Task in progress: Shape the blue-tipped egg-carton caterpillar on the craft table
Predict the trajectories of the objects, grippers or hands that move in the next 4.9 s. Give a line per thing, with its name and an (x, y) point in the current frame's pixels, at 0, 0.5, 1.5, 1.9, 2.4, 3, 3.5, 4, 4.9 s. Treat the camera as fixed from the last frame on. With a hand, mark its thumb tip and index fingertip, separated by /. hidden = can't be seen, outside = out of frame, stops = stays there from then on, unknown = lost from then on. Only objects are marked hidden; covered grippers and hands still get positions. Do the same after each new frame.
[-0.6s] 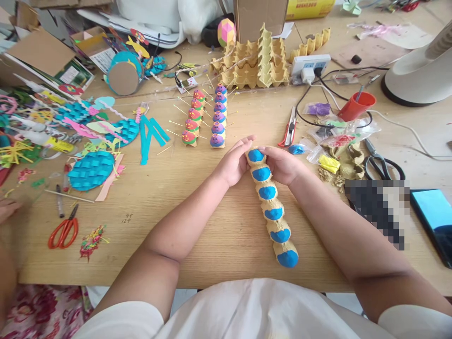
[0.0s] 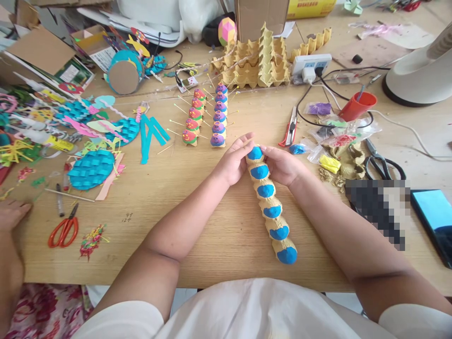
blue-tipped egg-carton caterpillar: (269, 202) (268, 194) (266, 190) (262, 191) (259, 191) (259, 192) (255, 192) (258, 194) (259, 194)
left hand: (254, 137)/(253, 133) (255, 139)/(247, 128) (253, 135)/(251, 136) (255, 140)/(253, 135) (257, 142)/(253, 134) stops
right hand: (253, 144)/(254, 152) (259, 133)/(257, 146) (262, 135)/(264, 149) (265, 137)/(269, 149) (260, 145)/(262, 150) (255, 146)/(263, 150) (264, 140)/(265, 153) (263, 142)/(268, 151) (251, 152)/(263, 153)

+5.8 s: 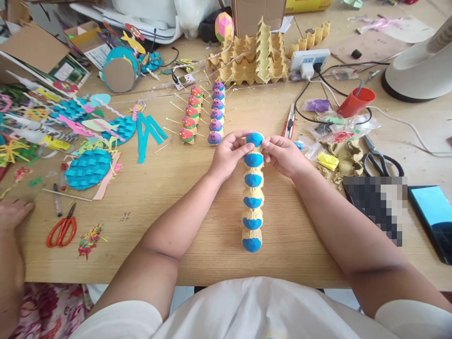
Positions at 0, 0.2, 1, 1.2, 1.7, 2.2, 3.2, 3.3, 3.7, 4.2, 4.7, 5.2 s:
right hand: (262, 141)/(264, 148) (261, 142)/(264, 149) (252, 149)/(260, 150) (250, 147)/(262, 153) (254, 148)/(260, 149) (255, 144)/(262, 151) (254, 149)/(260, 148) stops

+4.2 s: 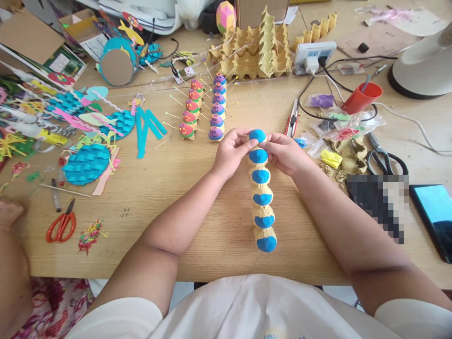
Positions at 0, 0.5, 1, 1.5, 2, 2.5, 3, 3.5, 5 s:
left hand: (258, 140)/(252, 132) (257, 139)/(252, 130) (259, 141)/(254, 131) (255, 136)/(254, 126) (260, 139)/(255, 130) (253, 132)/(247, 125) stops
right hand: (254, 143)/(263, 144) (258, 145)/(262, 146) (257, 144)/(265, 146) (264, 136)/(268, 144) (260, 139)/(264, 144) (258, 140)/(264, 143) (265, 131)/(271, 148) (263, 131)/(266, 147) (260, 130)/(271, 148)

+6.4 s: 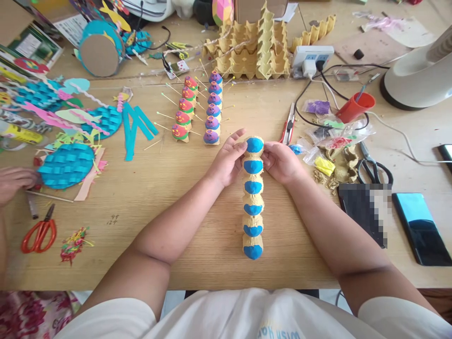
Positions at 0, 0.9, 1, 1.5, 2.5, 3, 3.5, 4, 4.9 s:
blue-tipped egg-carton caterpillar: (253, 199) (255, 197) (255, 198) (255, 200) (253, 202) (253, 207) (253, 208) (252, 204) (249, 201)
left hand: (247, 137)/(241, 127) (247, 135)/(245, 127) (248, 136)/(245, 126) (251, 139)/(246, 125) (250, 139)/(246, 125) (252, 143)/(250, 128) (253, 143)/(250, 130) (248, 140)/(249, 130) (251, 141)/(245, 128)
right hand: (260, 139)/(267, 153) (264, 140)/(267, 154) (262, 142)/(266, 155) (259, 143)/(265, 156) (262, 140)/(264, 155) (257, 143)/(261, 160) (256, 143)/(262, 158) (255, 136)/(260, 153) (258, 135)/(261, 154)

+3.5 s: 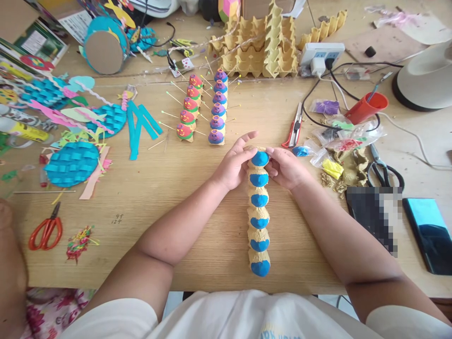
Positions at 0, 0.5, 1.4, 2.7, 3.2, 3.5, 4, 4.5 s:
blue-tipped egg-carton caterpillar: (258, 211) (258, 206) (254, 204) (253, 206) (258, 201) (257, 196) stops
left hand: (260, 145)/(256, 130) (254, 141)/(254, 130) (258, 143)/(251, 129) stops
right hand: (264, 145)/(268, 160) (262, 138)/(266, 155) (265, 137)/(267, 156) (263, 144)/(266, 159) (267, 144)/(270, 156) (262, 146)/(266, 153) (261, 146)/(268, 155) (256, 152)/(263, 152)

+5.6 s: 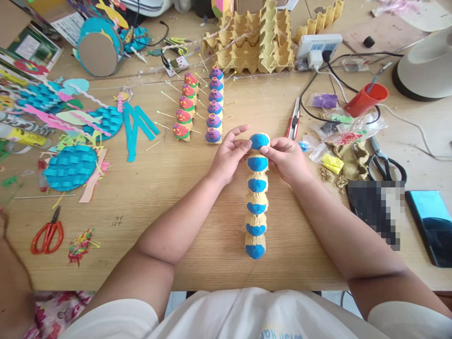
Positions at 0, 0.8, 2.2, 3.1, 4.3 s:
blue-tipped egg-carton caterpillar: (256, 197) (258, 198) (259, 204) (266, 206) (270, 206)
left hand: (253, 138)/(248, 127) (253, 139)/(249, 128) (263, 142)/(252, 132) (259, 142)/(254, 130) (254, 141)/(253, 128)
right hand: (258, 148)/(265, 151) (267, 142)/(268, 150) (260, 149)/(266, 156) (255, 144)/(265, 155) (260, 147)/(263, 158)

